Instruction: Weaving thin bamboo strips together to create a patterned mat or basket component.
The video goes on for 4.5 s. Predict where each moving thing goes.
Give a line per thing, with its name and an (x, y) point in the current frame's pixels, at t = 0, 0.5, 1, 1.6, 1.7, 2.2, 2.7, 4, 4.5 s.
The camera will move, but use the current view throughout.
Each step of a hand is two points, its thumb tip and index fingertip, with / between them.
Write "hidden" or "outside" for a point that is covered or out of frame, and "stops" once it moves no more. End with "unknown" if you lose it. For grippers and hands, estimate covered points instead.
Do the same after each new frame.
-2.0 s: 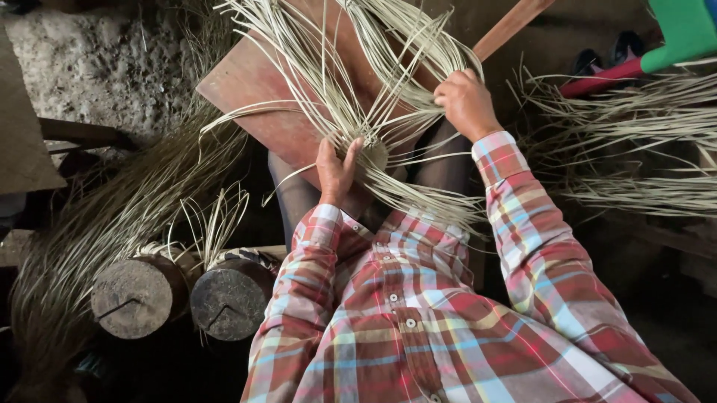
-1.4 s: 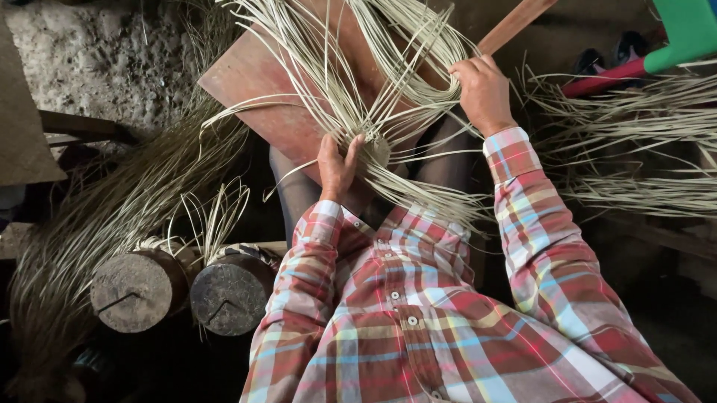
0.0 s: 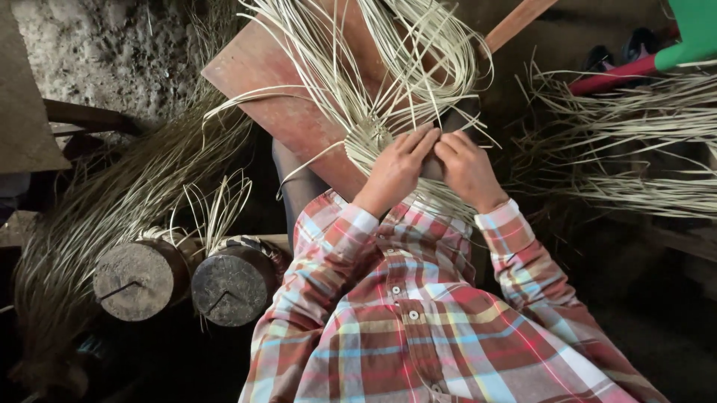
thin pale bamboo strip: (434, 112) (439, 124) (452, 148) (465, 125) (477, 123) (392, 158) (305, 134) (132, 282) (181, 339)
left hand: (423, 155)/(439, 129) (428, 167)/(426, 167) (398, 161)/(395, 164) (419, 177)/(422, 173) (422, 180)/(422, 175) (394, 175)/(406, 164) (251, 112)/(252, 106) (106, 298)/(104, 300) (188, 334)/(180, 338)
right hand: (440, 153)/(438, 156) (437, 139)/(431, 139) (470, 134)/(470, 142) (431, 151)/(425, 150) (444, 136)/(444, 152) (388, 207)/(387, 208) (449, 188)/(449, 196) (348, 152)/(344, 125) (400, 140)/(397, 137)

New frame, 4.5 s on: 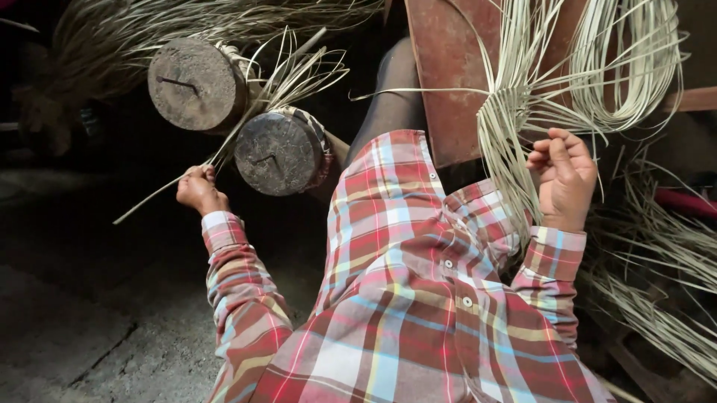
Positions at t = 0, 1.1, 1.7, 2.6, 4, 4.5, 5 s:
thin pale bamboo strip: hidden hidden hidden (591, 137) (681, 170) (579, 133) (565, 135)
left hand: (204, 171)/(196, 169) (437, 73)/(437, 69) (541, 140)/(542, 134) (576, 168)/(595, 158) (548, 177)/(554, 174) (553, 164)/(551, 171) (565, 167)/(572, 164)
right hand: (555, 138)/(552, 133) (624, 115)/(624, 120) (654, 113)/(653, 102) (589, 177)/(586, 175) (660, 160)/(642, 178) (552, 176)/(551, 169) (533, 175)/(530, 191)

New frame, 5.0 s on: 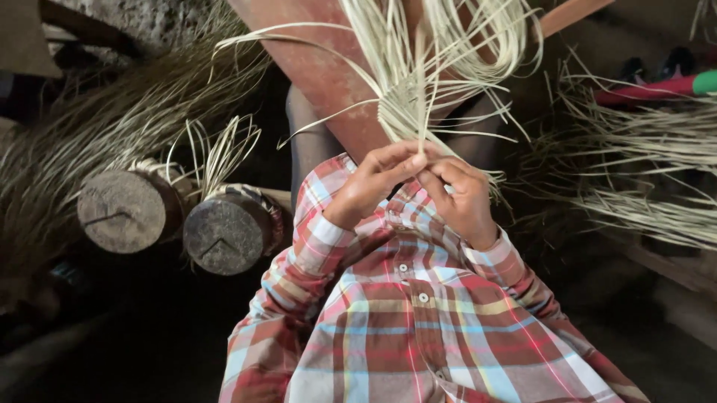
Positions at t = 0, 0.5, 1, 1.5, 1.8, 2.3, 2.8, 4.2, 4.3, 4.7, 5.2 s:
thin pale bamboo strip: (422, 123) (226, 173) (153, 274) (167, 282) hidden hidden hidden hidden hidden hidden hidden
long pale bamboo strips: hidden hidden hidden hidden hidden hidden (507, 102) (471, 124) (475, 127) (510, 130) (440, 117)
left hand: (434, 151)/(443, 143) (158, 180)/(160, 171) (156, 262)/(155, 260) (207, 254)/(188, 247) (199, 257)/(192, 259) (127, 235)/(137, 235) (415, 151)/(422, 128) (421, 177)/(424, 172) (421, 186)/(425, 185) (384, 216)/(387, 214) (369, 176)/(371, 182)
right hand: (417, 168)/(422, 182) (399, 155)/(403, 152) (401, 144)/(402, 122) (492, 95)/(502, 81) (532, 73)/(521, 66) (497, 69)/(497, 74) (479, 143)/(475, 140) (428, 151)/(418, 149) (441, 144)/(434, 143) (561, 118)/(554, 111) (566, 101)/(549, 112)

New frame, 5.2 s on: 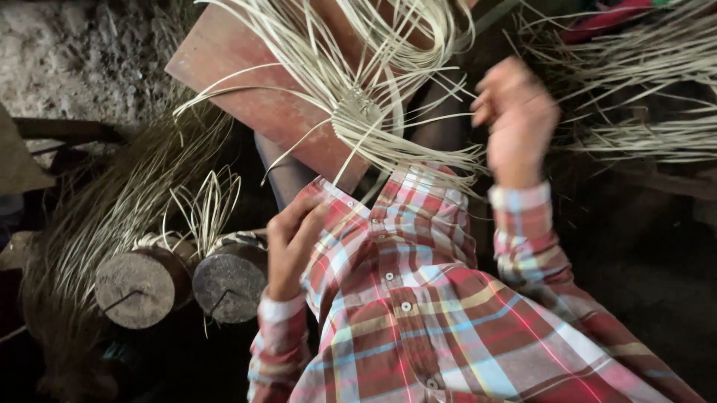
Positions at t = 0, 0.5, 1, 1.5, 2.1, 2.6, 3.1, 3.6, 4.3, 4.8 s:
long pale bamboo strips: (375, 129) (395, 134) (384, 143) (305, 144) (363, 145) (336, 152) (382, 136) (392, 132) (403, 128) (426, 107)
left hand: (325, 206)/(330, 210) (341, 189)/(348, 186) (329, 231)/(336, 239) (307, 197)/(310, 186) (318, 200)/(327, 202) (319, 184)/(329, 185) (364, 177)/(369, 186) (277, 195)/(280, 198) (351, 195)/(355, 198) (384, 170)/(386, 176)
right hand: (496, 71)/(484, 87) (361, 180)/(346, 175) (420, 92)/(411, 96) (432, 84)/(422, 94) (417, 136)/(409, 129) (434, 115)/(425, 103) (362, 173)/(355, 176) (446, 100)/(439, 103) (416, 107)/(410, 107) (420, 106)/(415, 104)

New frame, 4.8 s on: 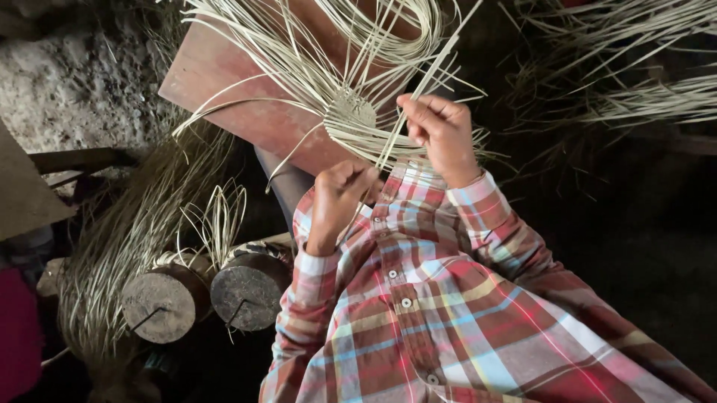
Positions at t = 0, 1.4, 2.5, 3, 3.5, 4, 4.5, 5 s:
long pale bamboo strips: (411, 103) (441, 97) (463, 73) (452, 64) (420, 66) (416, 57) (411, 85) (403, 89)
left hand: (376, 171)/(379, 177) (379, 203)/(384, 204) (395, 161)/(395, 179) (395, 134)/(401, 142) (384, 129)/(394, 141) (384, 128)/(393, 144) (389, 150)/(397, 167) (383, 150)/(383, 157)
right hand: (405, 103)/(401, 101) (477, 28)/(473, 35) outside/(511, 14) (390, 107)/(401, 126) (377, 112)/(376, 110) (376, 117)/(385, 121) (419, 39)/(418, 54) (422, 44)/(416, 47)

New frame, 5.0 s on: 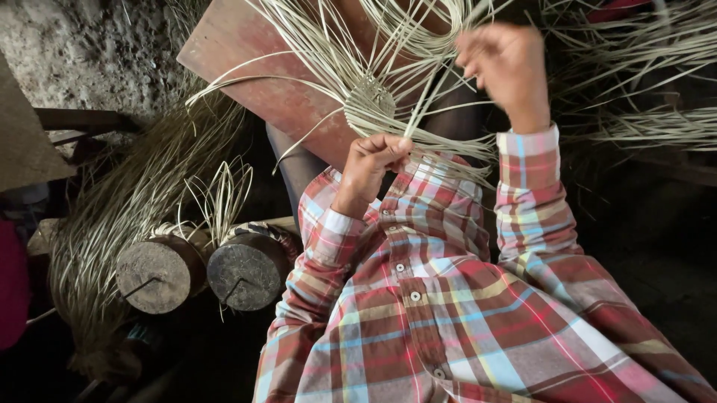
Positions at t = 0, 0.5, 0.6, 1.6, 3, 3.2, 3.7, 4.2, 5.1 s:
long pale bamboo strips: (437, 84) (420, 93) (420, 101) (249, 152) (354, 95) (362, 87) (346, 111) (339, 117) (339, 122)
left hand: (408, 143)/(407, 150) (383, 134)/(384, 144) (379, 134)/(380, 143) (115, 202)/(114, 190) (340, 118)/(345, 117) (342, 119)/(348, 124) (344, 118)/(349, 125) (344, 119)/(347, 126) (347, 121)/(351, 112)
right hand: (462, 39)/(455, 42) (394, 108)/(388, 113) (387, 125)/(385, 125) (455, 87)/(454, 90) (360, 82)/(369, 89) (387, 47)/(397, 59) (372, 105)/(346, 104) (350, 114)/(339, 112) (350, 110)/(343, 107)

